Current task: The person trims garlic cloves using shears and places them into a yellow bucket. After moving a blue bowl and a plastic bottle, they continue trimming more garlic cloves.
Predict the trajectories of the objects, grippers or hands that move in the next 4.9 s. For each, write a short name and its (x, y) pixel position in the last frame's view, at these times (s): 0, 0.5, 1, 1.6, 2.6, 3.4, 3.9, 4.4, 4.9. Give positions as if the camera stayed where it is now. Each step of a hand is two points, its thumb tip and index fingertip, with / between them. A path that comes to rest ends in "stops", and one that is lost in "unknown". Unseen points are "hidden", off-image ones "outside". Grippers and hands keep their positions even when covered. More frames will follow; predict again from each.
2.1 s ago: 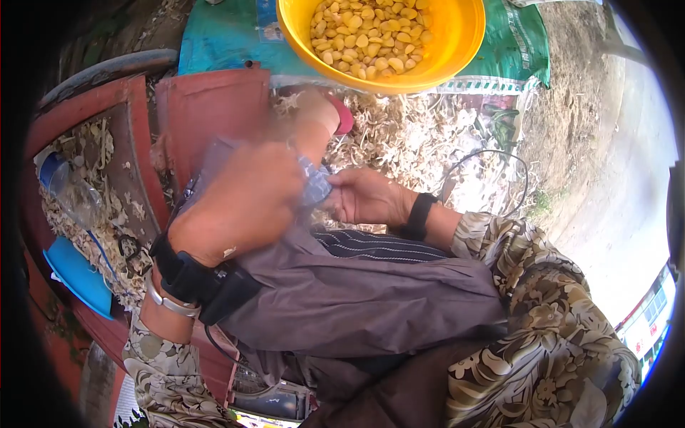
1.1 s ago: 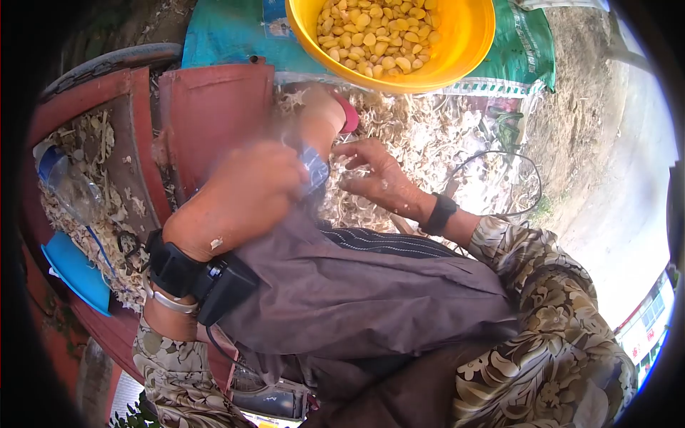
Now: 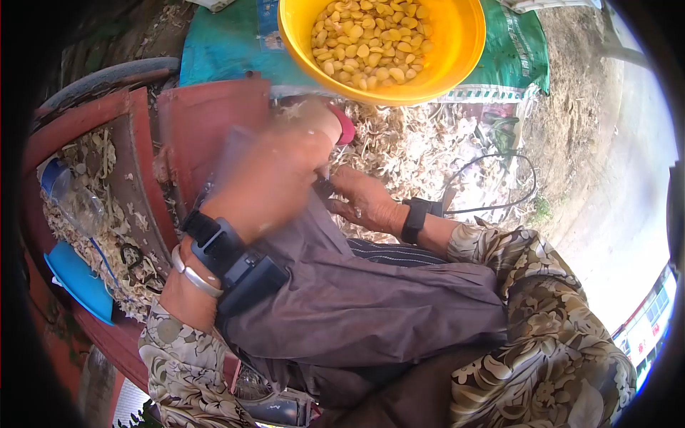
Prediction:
left hand: (309, 176)/(320, 171) (242, 195)/(249, 194) (257, 258)/(277, 248) (266, 269)/(275, 254) (266, 232)/(287, 227) (259, 259)/(275, 240) (257, 258)/(271, 238) (262, 253)/(272, 236) (255, 251)/(269, 232)
right hand: (331, 203)/(328, 191) (339, 258)/(321, 249) (320, 273)/(302, 254) (321, 204)/(311, 205) (352, 175)/(317, 151) (337, 185)/(330, 185) (336, 170)/(326, 158) (348, 164)/(332, 160) (320, 231)/(326, 180)

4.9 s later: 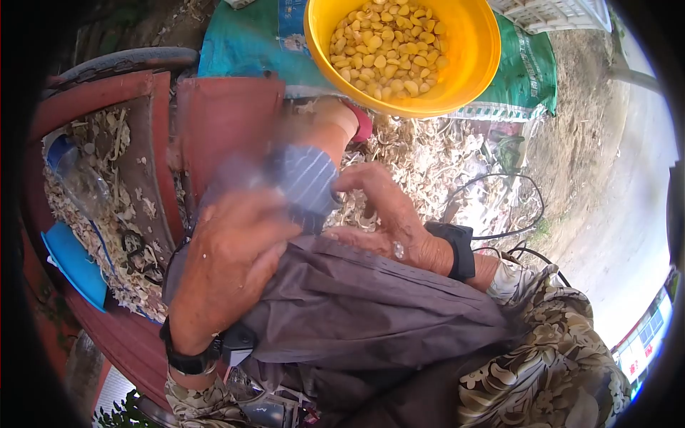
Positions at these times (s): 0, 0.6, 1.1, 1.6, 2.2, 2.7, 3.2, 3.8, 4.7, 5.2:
black metal shears: (134, 244) (134, 244) (134, 244) (140, 254) (94, 243) (183, 323) (214, 362) (285, 360) (271, 350) (295, 353)
garlic clove: hidden hidden hidden hidden hidden (197, 374) (237, 393) (269, 400) hidden hidden
left hand: (268, 247)/(285, 228) (225, 312)/(219, 291) (265, 400)/(256, 395) (153, 303)/(151, 299) (143, 341)/(138, 330) (192, 383)/(183, 358) (232, 397)/(216, 383) (274, 402)/(239, 391) (280, 398)/(275, 397) (311, 321)/(307, 316)
right hand: (333, 233)/(343, 183) (387, 147)/(384, 141) (165, 239)/(168, 226) (142, 279)/(129, 273) (120, 304)/(118, 293) (206, 376)/(200, 362) (236, 405)/(237, 396) (300, 395)/(272, 386) (288, 394)/(290, 366) (301, 379)/(300, 354)

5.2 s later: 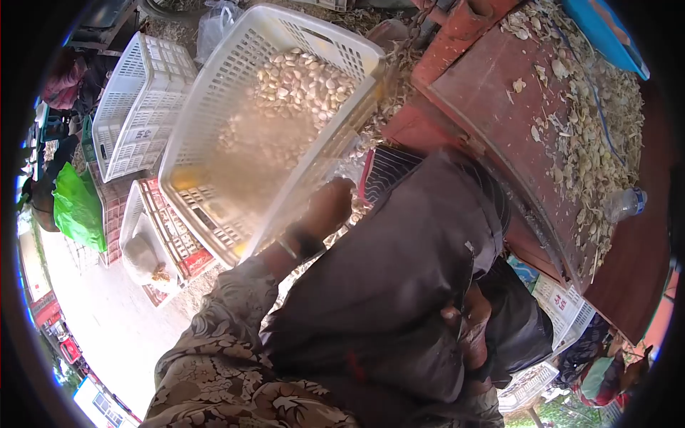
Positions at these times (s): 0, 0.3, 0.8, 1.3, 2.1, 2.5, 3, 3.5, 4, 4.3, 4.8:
black metal shears: (468, 305) (461, 288) (459, 283) (462, 290) (462, 295) (467, 288) (483, 313) (498, 325) (482, 313) (476, 306) (484, 288)
left hand: (343, 196)/(348, 189) (361, 175)/(361, 165) (351, 167)/(350, 160) (345, 182)/(345, 177) (349, 190)/(349, 187) (296, 182)/(304, 165) (381, 246)/(389, 114) (355, 212)/(358, 212) (341, 211)/(336, 200) (339, 215)/(336, 205) (279, 215)/(282, 208)
right hand: (439, 311)/(451, 298) (430, 303)/(447, 260) (426, 301)/(443, 266) (422, 302)/(442, 266) (421, 305)/(443, 267) (429, 295)/(448, 269) (458, 314)/(462, 309) (468, 337)/(468, 330) (464, 295)/(469, 296) (462, 286)/(468, 287) (453, 283)/(463, 278)

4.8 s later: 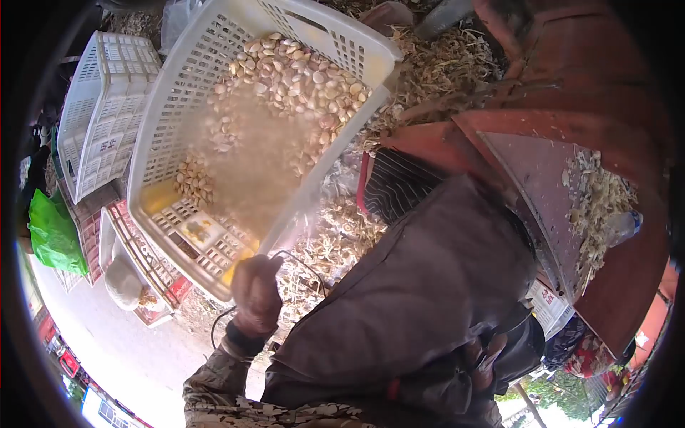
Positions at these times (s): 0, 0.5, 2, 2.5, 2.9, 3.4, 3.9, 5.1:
black metal shears: (495, 334) (487, 334) (606, 266) (605, 273) (612, 263) (593, 272) (608, 288) (605, 300)
garlic clove: hidden hidden (595, 260) (603, 254) (607, 252) (617, 252) (614, 260) hidden
left hand: (274, 263)/(277, 259) (365, 243)/(393, 233) (593, 261)/(599, 255) (607, 257)/(607, 245) (608, 261)/(607, 245) (617, 260)/(617, 243) (617, 270)/(608, 257) (602, 219)/(602, 216)
right hand: (467, 333)/(473, 318) (452, 355)/(466, 322) (608, 262)/(597, 255) (601, 274)/(595, 265) (606, 264)/(601, 257) (584, 291)/(590, 279) (606, 294)/(593, 295) (600, 302)/(594, 299)

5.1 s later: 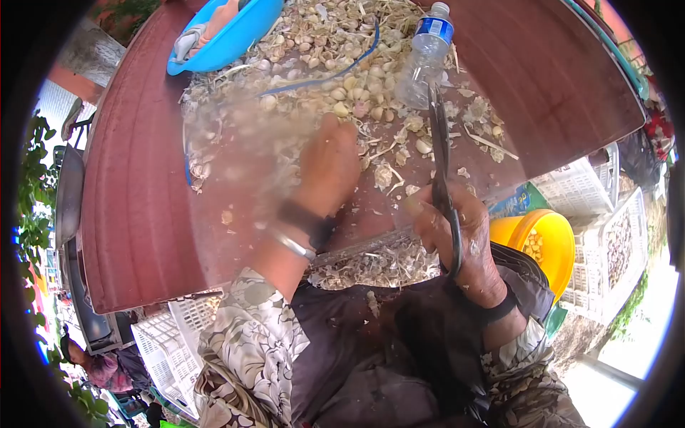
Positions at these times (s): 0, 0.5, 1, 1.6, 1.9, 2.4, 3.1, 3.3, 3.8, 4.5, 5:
black metal shears: (441, 177) (426, 214) (378, 230) (374, 251) (409, 217) (407, 217) (416, 206) (411, 207) (409, 209) (376, 246) (369, 264)
garlic clove: hidden hidden (316, 214) (304, 228) hidden hidden hidden hidden hidden hidden hidden
garlic clove: hidden hidden hidden hidden hidden hidden hidden hidden hidden (244, 199) (309, 236)
left hand: (349, 143)/(350, 139) (335, 166)/(332, 159) (323, 228)/(324, 212) (314, 236)/(315, 224) (211, 325)/(206, 322) (193, 336)/(190, 330) (73, 201)/(75, 195) (63, 201)/(64, 194) (178, 187)/(184, 176) (238, 202)/(238, 185) (304, 244)/(302, 228)
right hand: (412, 205)/(417, 208) (404, 233)/(423, 220) (375, 263)/(406, 230) (362, 279)/(387, 265) (385, 244)/(406, 253) (393, 236)/(395, 245) (396, 231)/(410, 241) (388, 231)/(412, 243) (387, 239)/(411, 243) (358, 282)/(385, 250) (360, 299)/(391, 275)

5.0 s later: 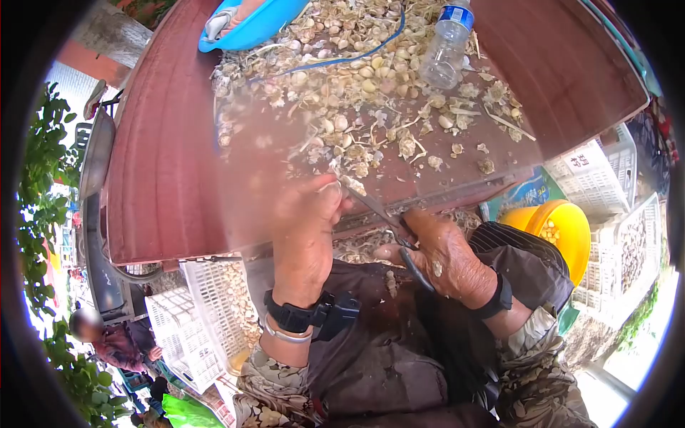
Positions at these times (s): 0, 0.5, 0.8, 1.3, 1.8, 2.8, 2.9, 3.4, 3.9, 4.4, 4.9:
black metal shears: (391, 223) (441, 173) (427, 181) (442, 175) (434, 184) (486, 151) (486, 150) (456, 160) (408, 204) (434, 171) (427, 199)
garlic clove: hidden hidden hidden hidden hidden hidden hidden (389, 190) (365, 205) (369, 210) (365, 212)
pinkish garlic clove: hidden hidden hidden hidden (366, 121) (366, 121) (372, 120) (412, 187) (396, 211) (397, 203) (393, 206)
left hand: (331, 192)/(330, 179) (315, 137)/(317, 131) (336, 129)/(335, 111) (301, 133)/(302, 123) (311, 125)/(310, 114) (355, 116)/(353, 112) (375, 120)/(372, 112) (405, 187)/(410, 175) (390, 204)/(389, 191) (397, 209)/(400, 190) (394, 208)/(393, 196)
right hand: (380, 255)/(412, 237) (437, 173)/(416, 209) (406, 198)/(424, 201) (422, 183)/(434, 203) (410, 198)/(429, 193) (503, 144)/(462, 182) (499, 144)/(460, 183) (428, 189)/(422, 184) (395, 220)/(416, 204) (410, 203)/(407, 208) (402, 224)/(421, 206)

